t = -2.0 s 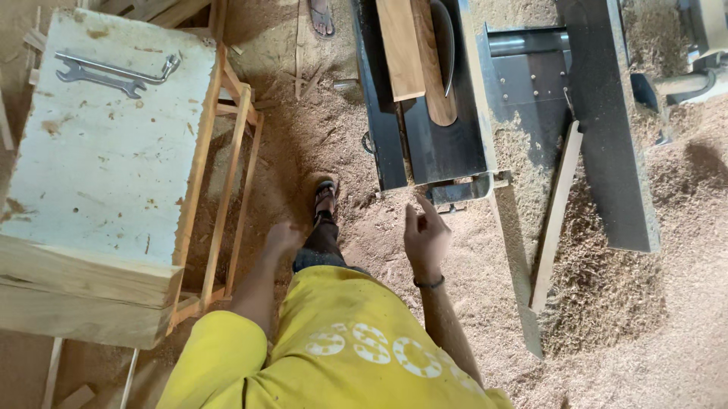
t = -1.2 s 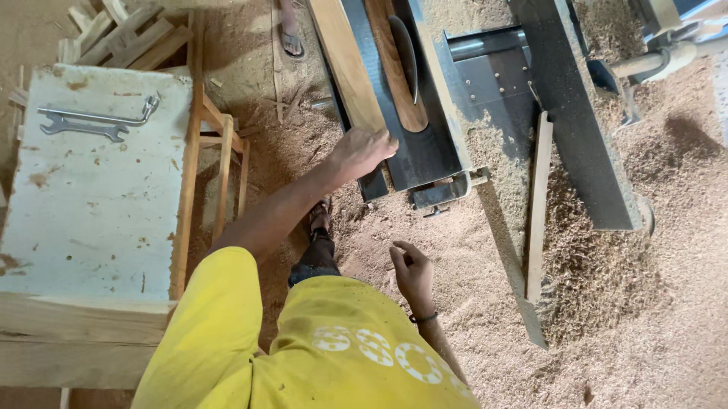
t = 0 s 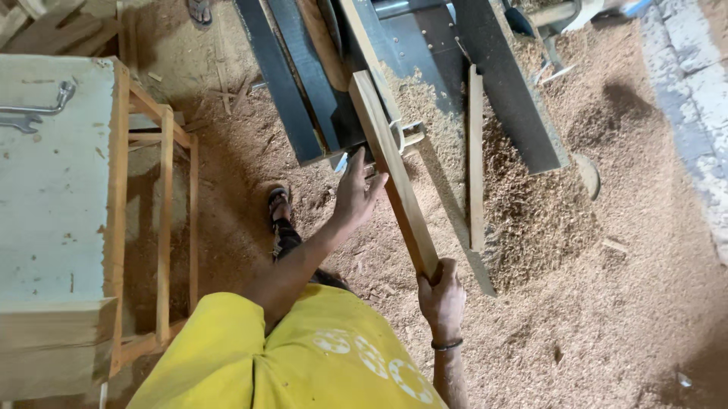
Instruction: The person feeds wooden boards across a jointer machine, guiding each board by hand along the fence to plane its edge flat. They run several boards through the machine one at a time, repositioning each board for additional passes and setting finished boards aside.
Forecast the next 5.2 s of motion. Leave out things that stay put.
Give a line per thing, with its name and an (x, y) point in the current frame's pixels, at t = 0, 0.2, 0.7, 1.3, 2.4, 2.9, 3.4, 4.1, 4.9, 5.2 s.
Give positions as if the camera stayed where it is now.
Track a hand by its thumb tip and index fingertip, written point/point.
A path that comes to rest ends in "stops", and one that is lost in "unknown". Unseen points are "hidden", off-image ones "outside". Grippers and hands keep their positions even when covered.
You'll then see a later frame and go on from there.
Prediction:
narrow wooden board: (395, 176) (390, 157) (381, 131) (369, 96) (339, 39) (327, 15) outside outside (325, 10) (333, 22)
left hand: (385, 172)/(363, 143) (395, 163)/(373, 132) (391, 151)/(367, 120) (382, 124)/(355, 93) (383, 132)/(362, 106) (372, 109)/(352, 81) (363, 81)/(343, 56) (379, 130)/(351, 77) (380, 111)/(350, 57) (381, 110)/(350, 57)
right hand: (424, 269)/(439, 260) (422, 245)/(431, 224) (413, 229)/(421, 210) (405, 203)/(405, 192) (385, 150)/(385, 138) (377, 132)/(381, 121) (368, 101)/(370, 96) (359, 79)/(362, 72) (454, 221)/(479, 180) (471, 226)/(478, 208)

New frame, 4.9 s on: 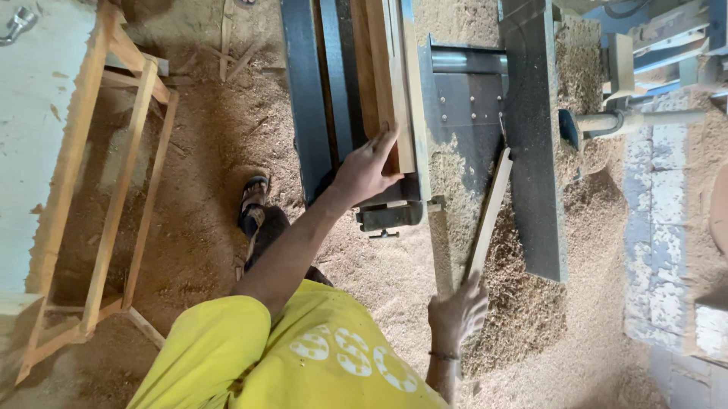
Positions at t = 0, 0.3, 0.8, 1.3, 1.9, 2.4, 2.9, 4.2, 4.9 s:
narrow wooden board: (389, 74) (391, 82) (389, 81) (386, 56) (385, 50) (383, 42) (369, 0) hidden hidden
long thin wooden push stick: (485, 233) (489, 241) (424, 266) (418, 247) (420, 232) (421, 213) (420, 166) (475, 252) (489, 264)
wide thick wooden board: (17, 309) (17, 309) (17, 309) (17, 309) (17, 309) (17, 309) (17, 309) (17, 309) outside
left hand: (406, 180)/(396, 123) (406, 176)/(394, 117) (408, 166)/(392, 112) (406, 151)/(392, 111) (366, 170)/(368, 159) (227, 121)/(233, 116) (216, 147)/(221, 148) (8, 261)/(2, 263) outside
right hand: (444, 305)/(481, 274) (460, 319)/(472, 300) (424, 354)/(436, 335) (418, 339)/(427, 320) (418, 331)/(432, 304) (419, 314)/(430, 288) (424, 270)/(433, 244) (419, 309)/(435, 302) (272, 285)/(284, 268)

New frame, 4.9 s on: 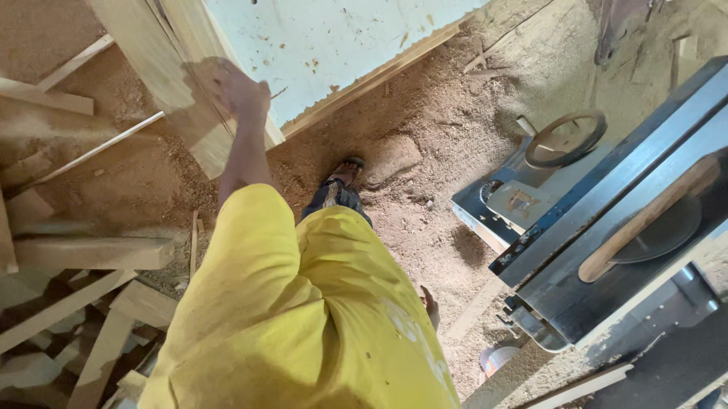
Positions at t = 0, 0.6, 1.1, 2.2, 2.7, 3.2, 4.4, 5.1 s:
wide thick wooden board: (210, 55) (232, 38) (244, 33) (473, 338) (507, 324) (517, 322) (563, 289) (599, 264)
left hand: (269, 80)/(209, 51) (316, 51)/(268, 5) (258, 19)/(194, 15) (509, 319)/(486, 312) (548, 341)/(559, 300) (556, 327)/(566, 287) (597, 286)/(612, 250) (628, 250)/(648, 214)
right hand: (405, 279)/(415, 272) (409, 273)/(423, 265) (389, 262)/(412, 246) outside outside/(470, 408) outside (525, 377)/(524, 367) (562, 352)/(561, 343)

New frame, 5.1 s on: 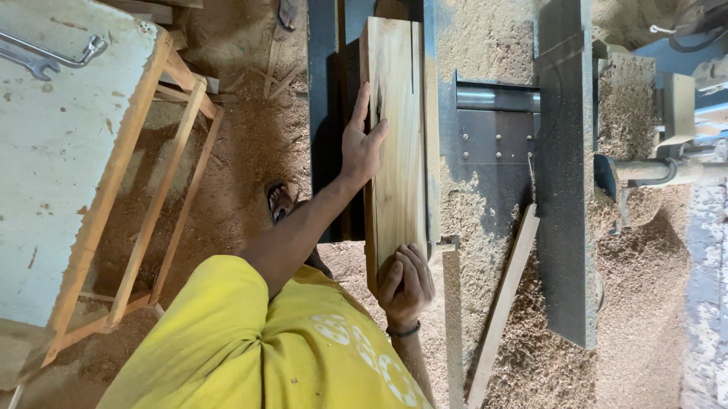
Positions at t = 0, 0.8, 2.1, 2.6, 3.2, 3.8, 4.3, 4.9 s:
long thin wooden push stick: (503, 307) (503, 307) (502, 301) (430, 288) (431, 246) (440, 191) (499, 259) (494, 322)
wide thick wooden board: (396, 153) (395, 113) (396, 121) (391, 116) (392, 87) (379, 21) outside outside
left hand: (386, 124)/(366, 84) (386, 67)/(366, 24) (385, 146)/(366, 113) (388, 121)/(365, 88) (386, 81)/(363, 47) (377, 3)/outside (155, 70)/(189, 87) (246, 249)/(242, 244)
right hand: (402, 260)/(400, 252) (400, 218)/(395, 210) (474, 392)/(477, 383) outside/(438, 393) (427, 361)/(435, 342) (439, 303)/(449, 278) (479, 348)/(501, 337) (304, 214)/(361, 199)

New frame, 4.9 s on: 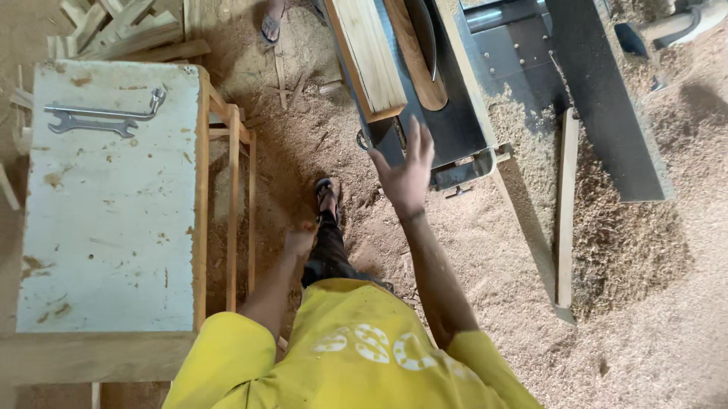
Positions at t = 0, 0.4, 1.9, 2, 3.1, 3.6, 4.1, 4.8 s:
wide thick wooden board: (364, 51) (367, 47) (468, 181) (466, 171) (455, 134) (449, 114) (437, 84) (422, 45)
left hand: (328, 215)/(322, 216) (354, 171)/(359, 180) (448, 135)/(426, 115) (447, 132)/(423, 113) (436, 103)/(414, 84) (429, 82)/(408, 62) (419, 55)/(398, 38) (406, 5)/outside
right hand: (375, 154)/(419, 124) (378, 139)/(404, 117) (494, 286)/(509, 266) (495, 272)/(501, 260) (488, 225)/(484, 218) (481, 203)/(477, 196) (472, 173)/(468, 166) (457, 132)/(453, 126)

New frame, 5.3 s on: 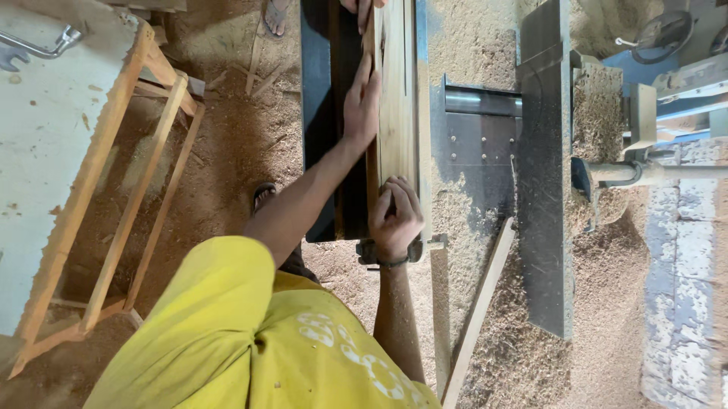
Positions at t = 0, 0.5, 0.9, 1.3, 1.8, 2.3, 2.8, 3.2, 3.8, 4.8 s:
long thin wooden push stick: (478, 316) (478, 316) (483, 305) (410, 272) (415, 250) (412, 217) (427, 153) (482, 283) (476, 316) (476, 316)
wide thick wooden board: (392, 85) (392, 89) (393, 103) (390, 103) (391, 94) (390, 77) outside outside outside (358, 293)
left hand: (375, 74)/(367, 53) (381, 154)/(370, 127) (382, 135)/(368, 108) (385, 119)/(369, 91) (385, 94)/(367, 65) (382, 56)/(367, 24) outside (163, 169)/(171, 180) (231, 238)/(220, 230) (342, 309)/(353, 297)
right hand: (392, 191)/(388, 184) (404, 199)/(399, 186) (456, 384)/(476, 363) (413, 379)/(425, 359) (410, 347)/(424, 322) (407, 318)/(418, 290) (449, 246)/(452, 215) (458, 344)/(476, 328) (292, 236)/(329, 216) outside/(364, 395)

